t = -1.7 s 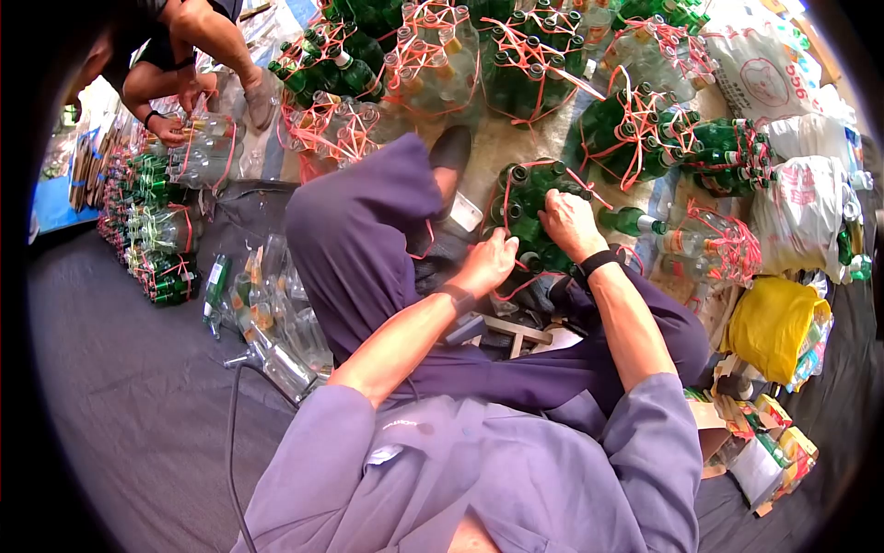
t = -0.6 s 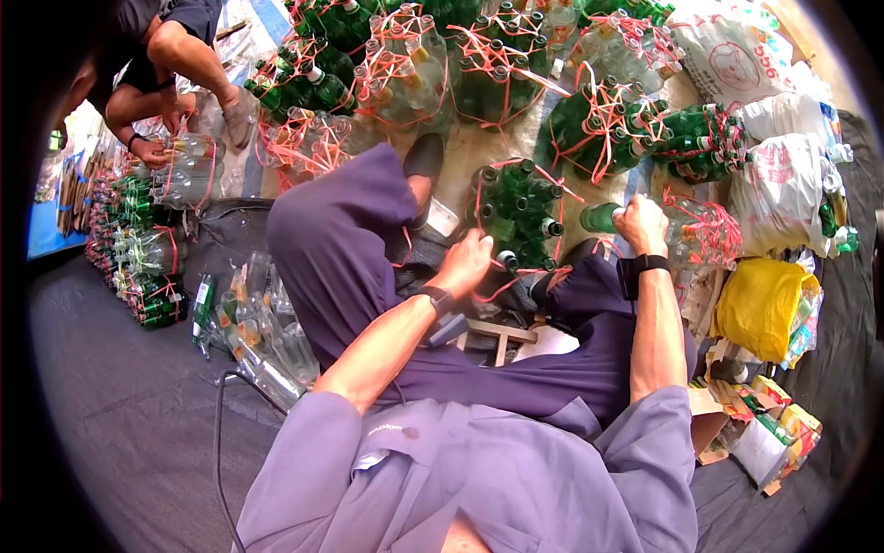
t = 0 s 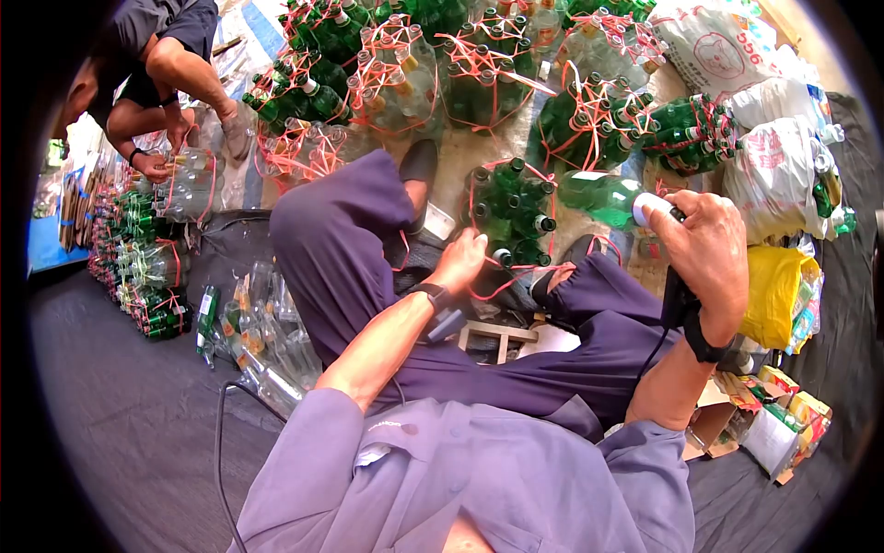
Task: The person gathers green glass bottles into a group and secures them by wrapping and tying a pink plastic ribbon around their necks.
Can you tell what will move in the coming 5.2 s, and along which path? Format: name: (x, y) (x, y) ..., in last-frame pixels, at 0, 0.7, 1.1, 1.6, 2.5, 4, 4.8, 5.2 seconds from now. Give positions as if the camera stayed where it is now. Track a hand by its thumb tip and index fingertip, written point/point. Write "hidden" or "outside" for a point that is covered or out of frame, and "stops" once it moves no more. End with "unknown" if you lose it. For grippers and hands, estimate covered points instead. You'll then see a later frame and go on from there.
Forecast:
green glass bottle with white cap: (606, 199) (524, 227) (512, 230) (512, 233) (495, 230) (505, 234) stops
left hand: (482, 232)/(476, 231) (481, 233)/(475, 233) (483, 234)/(475, 233) (484, 232)/(476, 229) (489, 241)/(481, 231) (483, 238)/(479, 233) (475, 244)/(470, 237) (488, 206)/(461, 196)
right hand: (651, 205)/(673, 217) (544, 227)/(571, 233) (516, 234)/(537, 232) (528, 244)/(540, 237) (504, 237)/(507, 228) (477, 293)/(477, 296) stops

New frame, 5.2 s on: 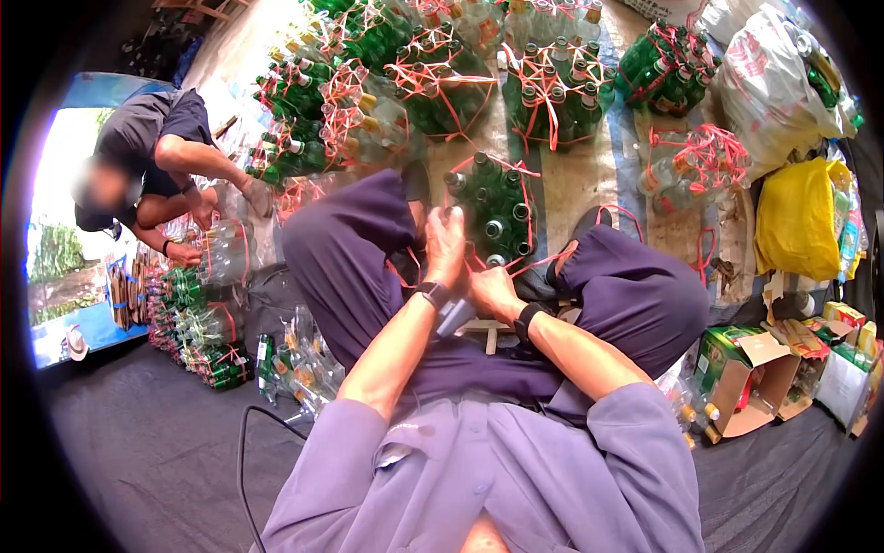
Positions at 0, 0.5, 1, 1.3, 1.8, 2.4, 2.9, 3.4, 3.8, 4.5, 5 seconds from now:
pink plastic ribbon: (478, 263) (483, 265) (480, 263) (481, 264) (480, 266) (477, 266) (481, 267) (488, 262) (499, 264) stops
left hand: (457, 206)/(438, 204) (465, 188)/(446, 189) (475, 223)/(440, 178) (471, 252)/(468, 208) (469, 253)/(463, 226) (466, 252)/(462, 230) (464, 249)/(461, 233) (463, 247)/(461, 235) (463, 248)/(462, 234) (464, 247)/(465, 231) (466, 245)/(464, 227)
right hand: (476, 289)/(481, 291) (470, 285)/(473, 290) (469, 274)/(468, 289) (467, 294)/(470, 297) (469, 296)/(471, 295) (479, 294)/(481, 294) (488, 285)/(492, 290) (501, 257)/(508, 264) (505, 257)/(512, 266) (522, 270)/(523, 273) (506, 252)/(516, 263)

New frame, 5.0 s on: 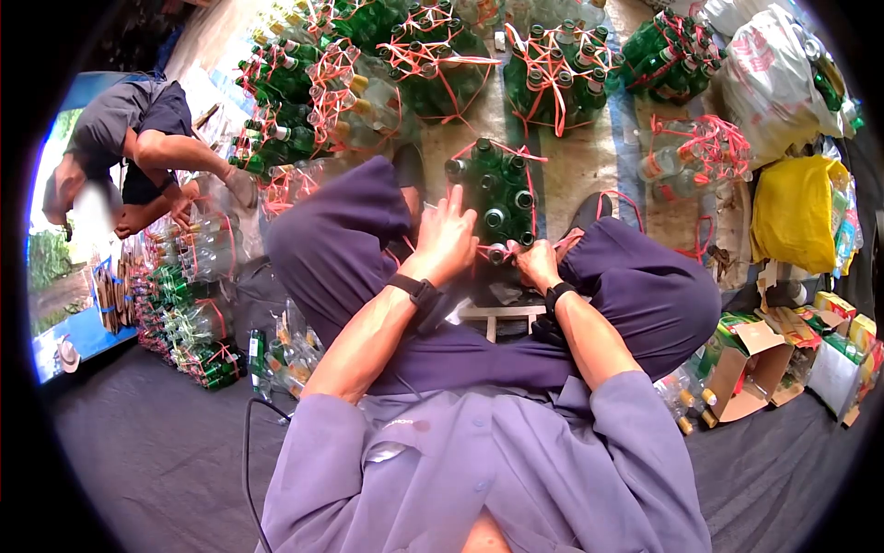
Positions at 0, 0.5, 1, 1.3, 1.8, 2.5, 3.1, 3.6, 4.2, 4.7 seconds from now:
pink plastic ribbon: (506, 253) (518, 248) (518, 246) (521, 246) (522, 238) (518, 249) (502, 248) stops
left hand: (470, 236)/(468, 217) (504, 254)/(515, 237) (499, 254)/(518, 227) (500, 254)/(521, 221) (499, 253)/(517, 224) (497, 252)/(502, 234) (486, 210)/(487, 209) (487, 199)/(486, 202) (496, 222)/(501, 214) (501, 211)/(499, 204)

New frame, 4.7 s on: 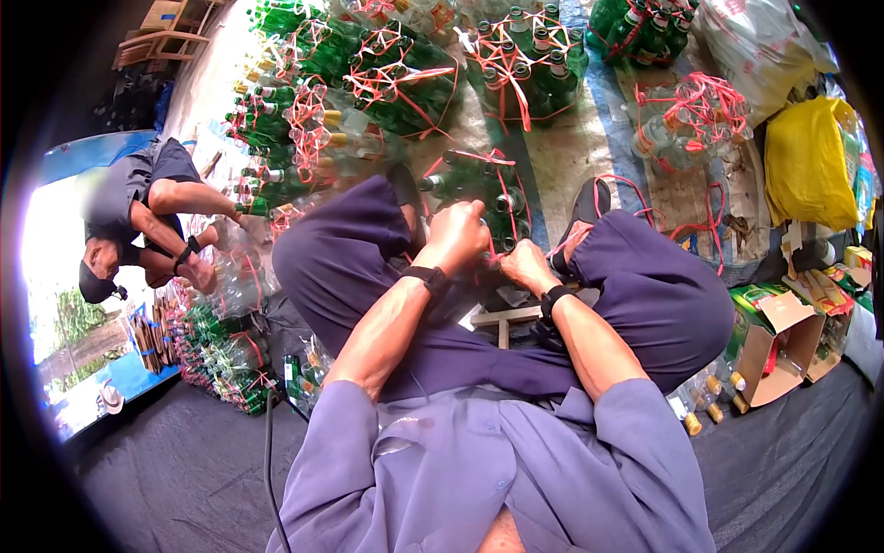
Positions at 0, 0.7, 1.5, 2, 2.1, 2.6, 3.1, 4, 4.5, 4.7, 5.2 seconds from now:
pink plastic ribbon: (493, 253) (492, 253) (498, 255) (506, 254) (505, 254) (502, 248) (514, 230) (511, 227) (507, 228) (499, 231) (488, 233)
left hand: (480, 220)/(478, 213) (482, 235)/(472, 215) (490, 258)/(480, 204) (486, 256)/(484, 210) (486, 258)/(484, 211) (485, 259)/(483, 213) (488, 256)/(485, 216) (497, 241)/(499, 233) (486, 238)/(488, 228) (479, 237)/(476, 229) (456, 227)/(456, 222)
right hand: (502, 256)/(513, 256) (508, 253)/(517, 252) (515, 256)/(519, 256) (522, 258)/(529, 261) (518, 260)/(526, 263) (507, 235)/(515, 235) (521, 215)/(523, 215) (513, 216)/(520, 218) (513, 220)/(521, 218) (512, 219)/(517, 217) (512, 219)/(512, 219)

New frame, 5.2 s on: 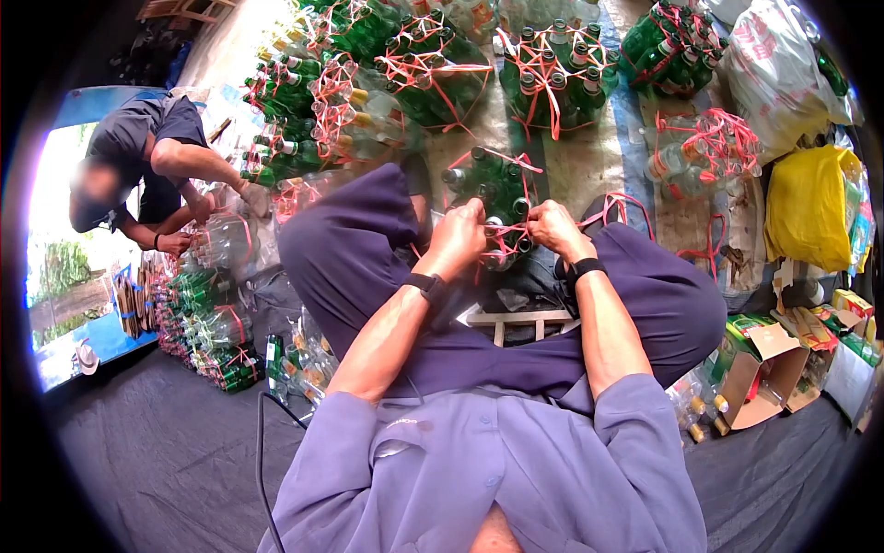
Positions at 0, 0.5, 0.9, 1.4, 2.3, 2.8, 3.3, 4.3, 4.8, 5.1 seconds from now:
pink plastic ribbon: (506, 232) (507, 231) (511, 230) (531, 220) (534, 214) (505, 217) (516, 203) (525, 197) stops
left hand: (476, 222)/(476, 216) (477, 215)/(479, 216) (481, 229)/(488, 214) (516, 257)/(535, 235) (511, 252)/(530, 235) (506, 257)/(525, 234) (504, 253)/(516, 228) (505, 245)/(514, 229) (508, 216)/(510, 208) (512, 214)/(506, 210)
right hand: (529, 221)/(529, 221) (532, 220)/(532, 221) (544, 214)/(542, 212) (544, 215)/(543, 214) (550, 201)/(555, 201) (503, 200)/(506, 202) (519, 186)/(523, 184) (532, 183)/(532, 183) (523, 187)/(526, 189) (527, 187)/(532, 194)

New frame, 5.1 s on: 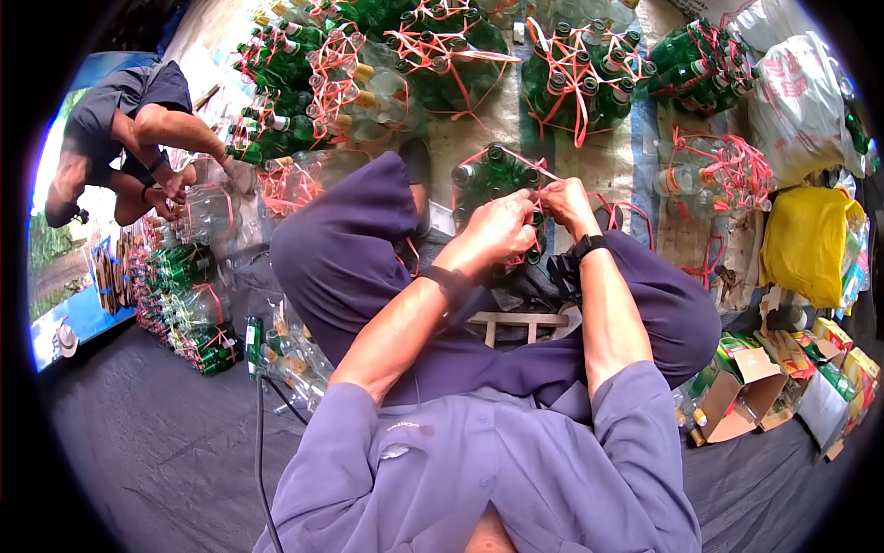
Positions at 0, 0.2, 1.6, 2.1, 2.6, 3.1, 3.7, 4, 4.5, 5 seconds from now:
pink plastic ribbon: (537, 203) (537, 203) (515, 198) (520, 196) (547, 189) (549, 194) (553, 193) (549, 195) (523, 177) (526, 169)
left hand: (526, 224)/(520, 219) (530, 228)/(522, 222) (484, 180)/(483, 176) (482, 183)/(487, 180) (535, 236)/(555, 205) (530, 237)/(541, 201) (527, 232)/(534, 201) (525, 232)/(533, 200) (526, 230)/(533, 203) (526, 223)/(530, 195)
right hand: (537, 190)/(542, 198) (542, 188)/(546, 198) (545, 197)/(539, 194) (550, 193)/(545, 189) (552, 186)/(551, 188) (557, 184)/(561, 187) (569, 177)/(572, 184) (560, 186)/(566, 183) (522, 155)/(527, 158) (527, 146)/(526, 143)

